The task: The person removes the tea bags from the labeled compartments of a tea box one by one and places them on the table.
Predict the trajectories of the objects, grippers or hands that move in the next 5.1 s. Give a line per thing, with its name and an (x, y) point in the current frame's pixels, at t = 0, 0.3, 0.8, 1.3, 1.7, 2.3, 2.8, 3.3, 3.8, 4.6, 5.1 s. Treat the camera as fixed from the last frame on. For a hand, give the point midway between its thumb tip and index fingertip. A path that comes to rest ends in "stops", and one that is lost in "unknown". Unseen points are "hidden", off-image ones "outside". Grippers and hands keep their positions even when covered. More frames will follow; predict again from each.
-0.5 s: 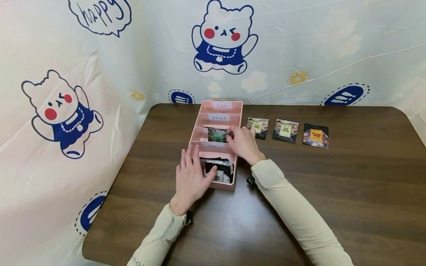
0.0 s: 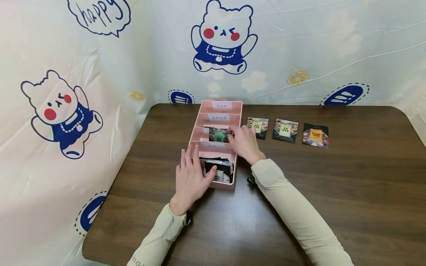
green-label tea bag: (219, 135) (220, 136) (221, 136) (222, 132) (224, 127) (233, 124) (246, 123) (255, 124) (260, 132) (251, 152) (251, 155)
right hand: (222, 133) (222, 133) (224, 131) (226, 124) (229, 121) (239, 117) (250, 115) (262, 116) (267, 126) (257, 146) (256, 146)

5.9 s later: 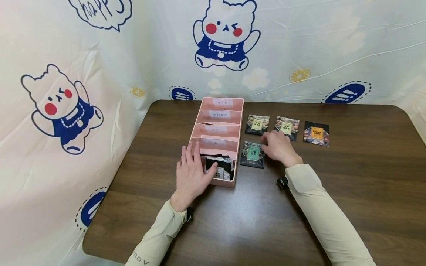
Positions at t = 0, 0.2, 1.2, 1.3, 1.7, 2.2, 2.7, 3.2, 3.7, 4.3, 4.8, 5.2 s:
orange-label tea bag: hidden hidden hidden hidden hidden hidden (210, 123) (213, 122) (219, 117) (229, 110) (241, 112) (255, 116)
right hand: (256, 143) (249, 140) (212, 133) (210, 128) (208, 129) (209, 130) (214, 125) (216, 122) (220, 113) (230, 106) (244, 108) (259, 116)

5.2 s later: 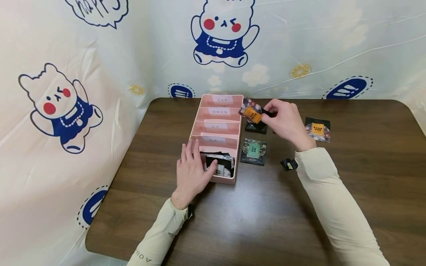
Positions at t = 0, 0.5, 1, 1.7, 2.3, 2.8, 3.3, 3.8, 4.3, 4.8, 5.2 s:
orange-label tea bag: (253, 114) (273, 124) (289, 141) (287, 152) (287, 153) (286, 153) stops
right hand: (258, 114) (277, 125) (290, 144) (290, 163) (291, 166) (289, 157) (244, 146) (212, 152) (210, 155) (215, 152) (216, 149)

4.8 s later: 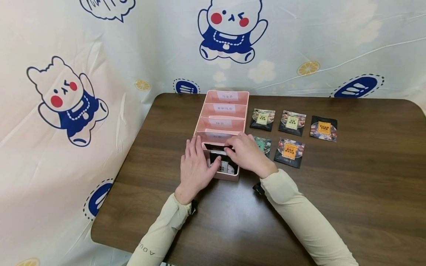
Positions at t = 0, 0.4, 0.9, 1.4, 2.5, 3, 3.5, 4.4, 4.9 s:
red-label tea bag: (217, 148) (219, 146) (224, 144) (227, 142) (237, 132) (246, 128) (263, 132) (307, 139) (329, 150)
right hand: (219, 149) (221, 146) (223, 141) (228, 137) (240, 127) (247, 124) (264, 125) (313, 132) (335, 142)

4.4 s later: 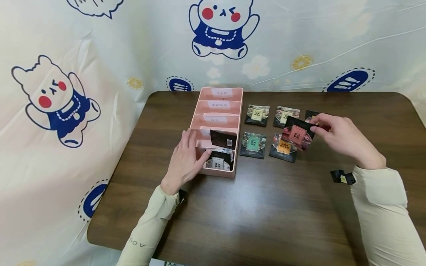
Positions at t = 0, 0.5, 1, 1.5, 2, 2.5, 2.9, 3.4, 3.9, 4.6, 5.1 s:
red-label tea bag: (298, 134) (322, 143) (324, 153) (324, 155) (323, 154) stops
right hand: (306, 127) (328, 137) (332, 146) (329, 145) (328, 145) (329, 145) (318, 141) (268, 135) (225, 138) (223, 139) (223, 136)

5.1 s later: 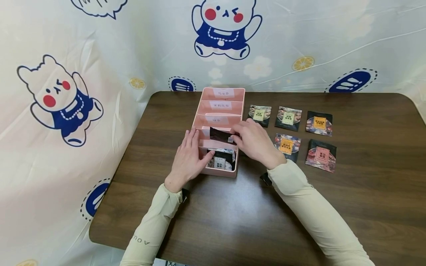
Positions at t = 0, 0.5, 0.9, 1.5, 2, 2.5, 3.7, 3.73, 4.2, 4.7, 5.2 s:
red-label tea bag: (222, 135) (227, 132) (240, 137) (253, 142) (261, 154) (251, 171) (248, 179) stops
right hand: (225, 136) (234, 132) (247, 133) (265, 138) (270, 148) (258, 165) (258, 172) (258, 171) (246, 161) (228, 155) (225, 157)

